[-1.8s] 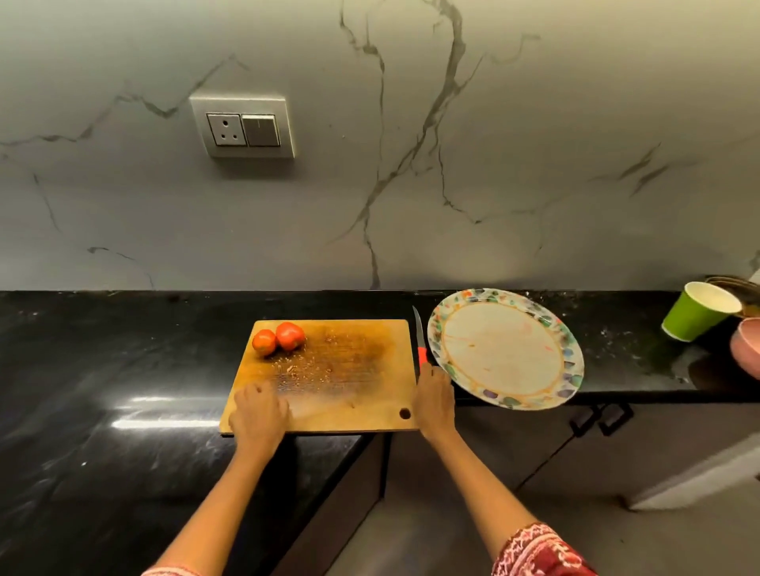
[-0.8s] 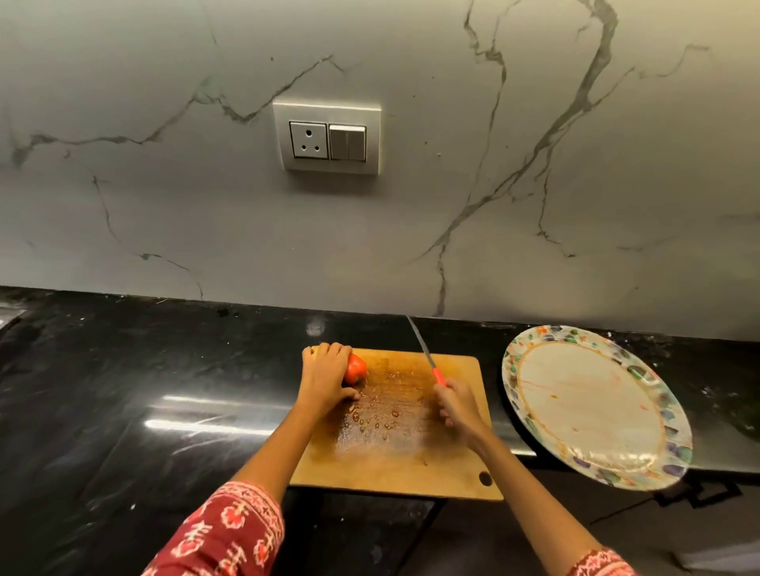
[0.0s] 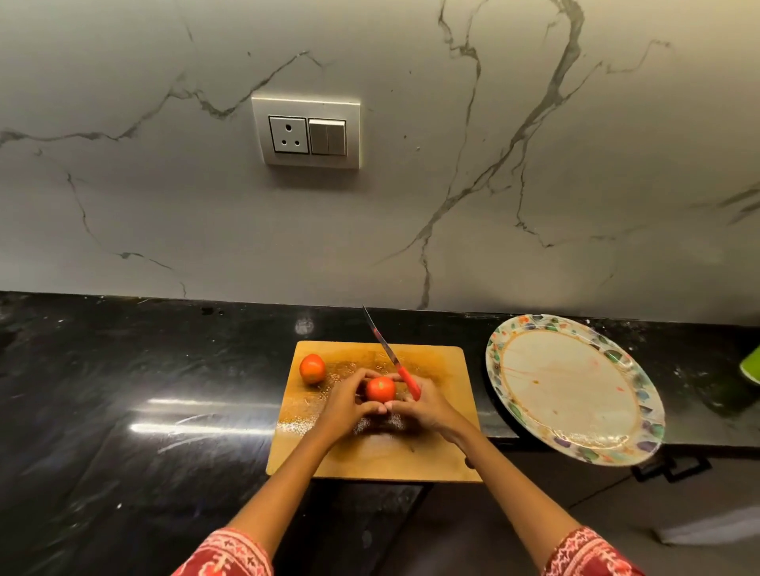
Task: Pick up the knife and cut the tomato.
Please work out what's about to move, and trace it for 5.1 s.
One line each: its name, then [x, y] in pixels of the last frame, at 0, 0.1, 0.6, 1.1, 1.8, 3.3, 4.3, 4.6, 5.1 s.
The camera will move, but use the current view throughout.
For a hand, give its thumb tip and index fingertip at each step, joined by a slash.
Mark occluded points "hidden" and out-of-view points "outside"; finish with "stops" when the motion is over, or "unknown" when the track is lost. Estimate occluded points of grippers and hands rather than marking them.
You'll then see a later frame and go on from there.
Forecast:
red-handled knife: [393, 357] [403, 358] [405, 399] [408, 403] [413, 395] [414, 411] [420, 409] [419, 408] [416, 400]
right hand: [385, 410]/[384, 383] [393, 390]/[396, 374] [410, 414]/[407, 425] [411, 419]/[411, 412] [401, 413]/[405, 404] [407, 425]/[405, 417] [415, 420]/[414, 424] [416, 419]/[415, 423] [406, 409]/[411, 402]

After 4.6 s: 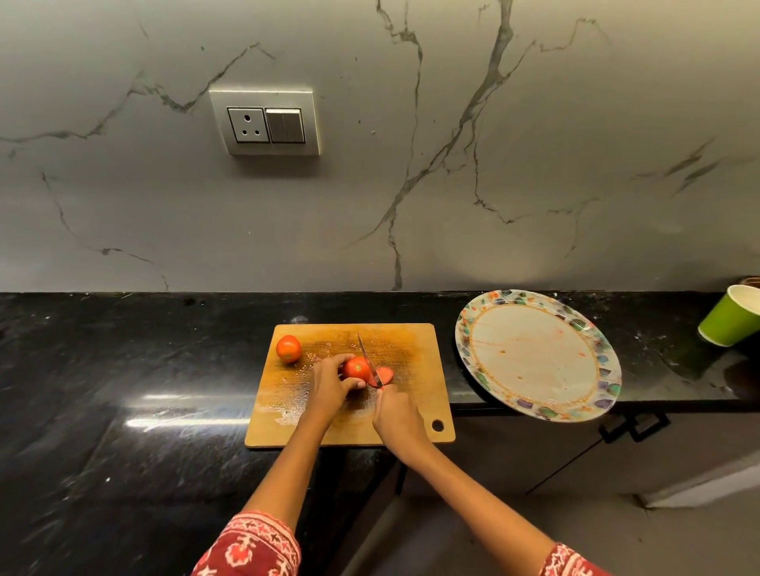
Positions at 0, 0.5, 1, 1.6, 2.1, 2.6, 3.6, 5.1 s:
red-handled knife: [372, 368] [369, 362] [367, 361] [366, 368] [367, 373] [370, 385] [369, 359] [367, 364]
right hand: [382, 388]/[384, 393] [374, 379]/[380, 373] [372, 381]/[379, 375] [376, 389]/[378, 387] [374, 387]/[381, 375] [385, 403]/[382, 398] [380, 380]/[382, 384] [380, 386]/[378, 383]

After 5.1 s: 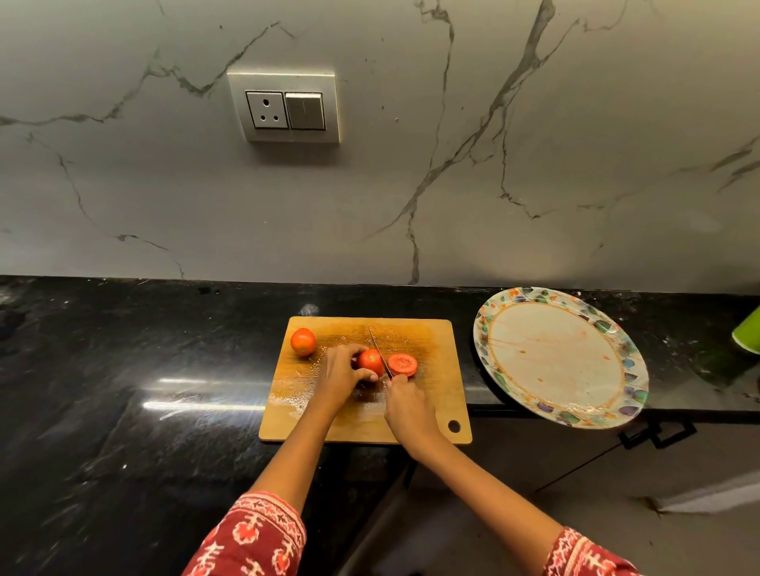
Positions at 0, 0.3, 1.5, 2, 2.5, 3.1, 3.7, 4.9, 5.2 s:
red-handled knife: [384, 361] [385, 374] [385, 360] [385, 361] [382, 368] [386, 380] [393, 362] [386, 361] [385, 361]
right hand: [396, 384]/[394, 381] [391, 389]/[390, 389] [395, 384]/[398, 381] [391, 382]/[390, 379] [388, 391]/[390, 388] [403, 400]/[399, 394] [399, 380]/[402, 386] stops

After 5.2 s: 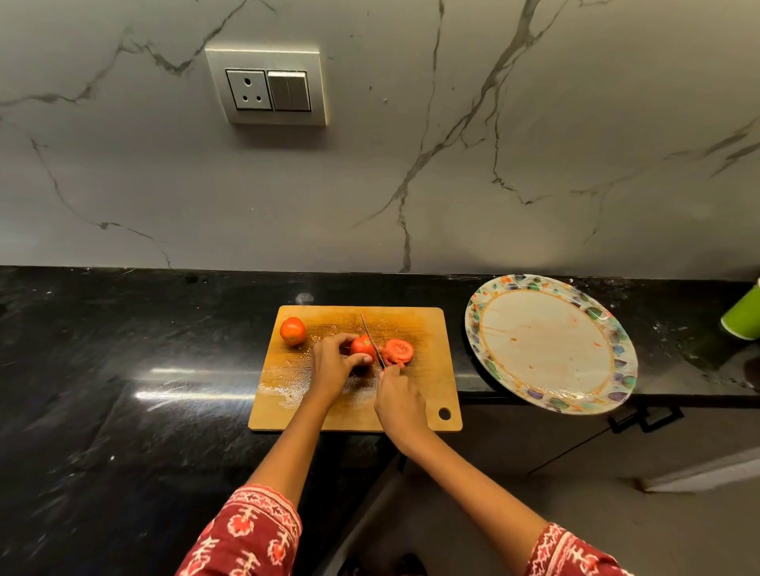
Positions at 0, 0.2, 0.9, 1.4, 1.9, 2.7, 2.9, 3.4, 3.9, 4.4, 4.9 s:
red-handled knife: [375, 349] [373, 342] [375, 351] [371, 353] [376, 367] [390, 351] [397, 351] [390, 354] [380, 352] stops
left hand: [372, 357]/[361, 336] [372, 358]/[363, 337] [370, 357]/[360, 338] [368, 357]/[359, 338] [367, 357]/[360, 336] [369, 363]/[358, 342] [363, 371]/[353, 347] [364, 373]/[352, 346] [373, 356]/[365, 338] stops
right hand: [388, 372]/[390, 369] [383, 364]/[384, 365] [381, 368]/[384, 369] [379, 370]/[379, 368] [391, 381]/[388, 377] [397, 370]/[400, 376] [405, 371]/[405, 381] [398, 374]/[397, 387] [391, 369]/[393, 374] stops

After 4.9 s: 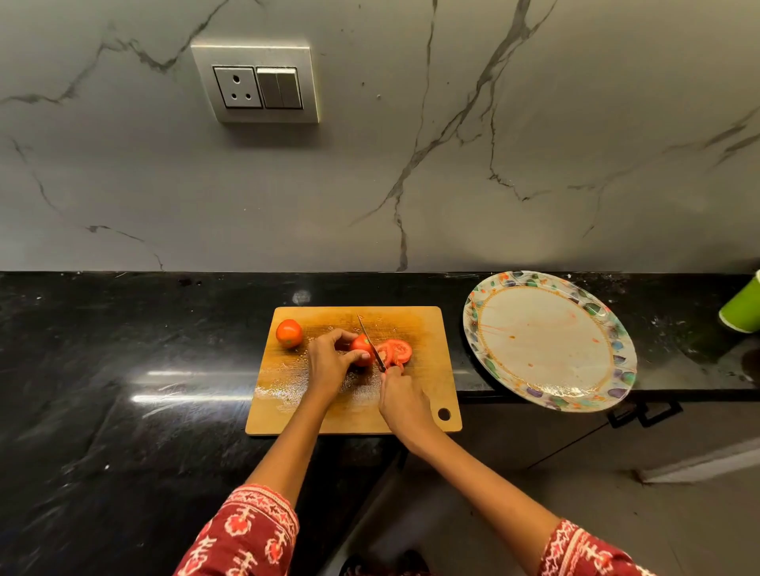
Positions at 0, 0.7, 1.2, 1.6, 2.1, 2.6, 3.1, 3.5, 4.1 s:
red-handled knife: [374, 350] [371, 349] [374, 361] [375, 375] [381, 383] [373, 350] [371, 353] [372, 346] [373, 353]
right hand: [388, 374]/[391, 372] [375, 364]/[381, 358] [380, 375]/[382, 374] [391, 390]/[387, 388] [395, 460]/[398, 437] [382, 369]/[385, 374] [383, 373]/[385, 373] [378, 364]/[381, 365] [385, 373]/[385, 375]

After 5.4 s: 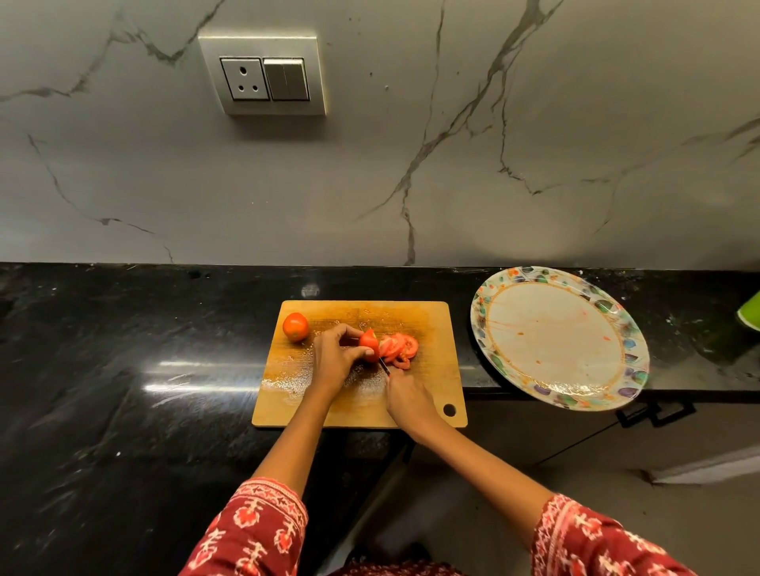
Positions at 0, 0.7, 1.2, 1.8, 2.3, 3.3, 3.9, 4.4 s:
red-handled knife: [382, 365] [377, 339] [380, 344] [395, 332] [400, 331] [402, 322] [410, 326] [376, 338]
red tomato: [368, 343] [366, 341] [368, 343] [372, 342] [370, 341] [369, 368] [364, 371] [357, 360]
left hand: [373, 349]/[365, 337] [370, 350]/[363, 334] [374, 352]/[364, 338] [382, 350]/[369, 327] [378, 347]/[370, 327] [343, 373]/[342, 353] [362, 386]/[358, 357] [364, 373]/[356, 345]
right hand: [393, 376]/[391, 372] [388, 359]/[392, 368] [393, 365]/[394, 368] [401, 352]/[400, 359] [403, 351]/[399, 356] [393, 357]/[387, 353] [403, 359]/[399, 356] [376, 365]/[368, 366]

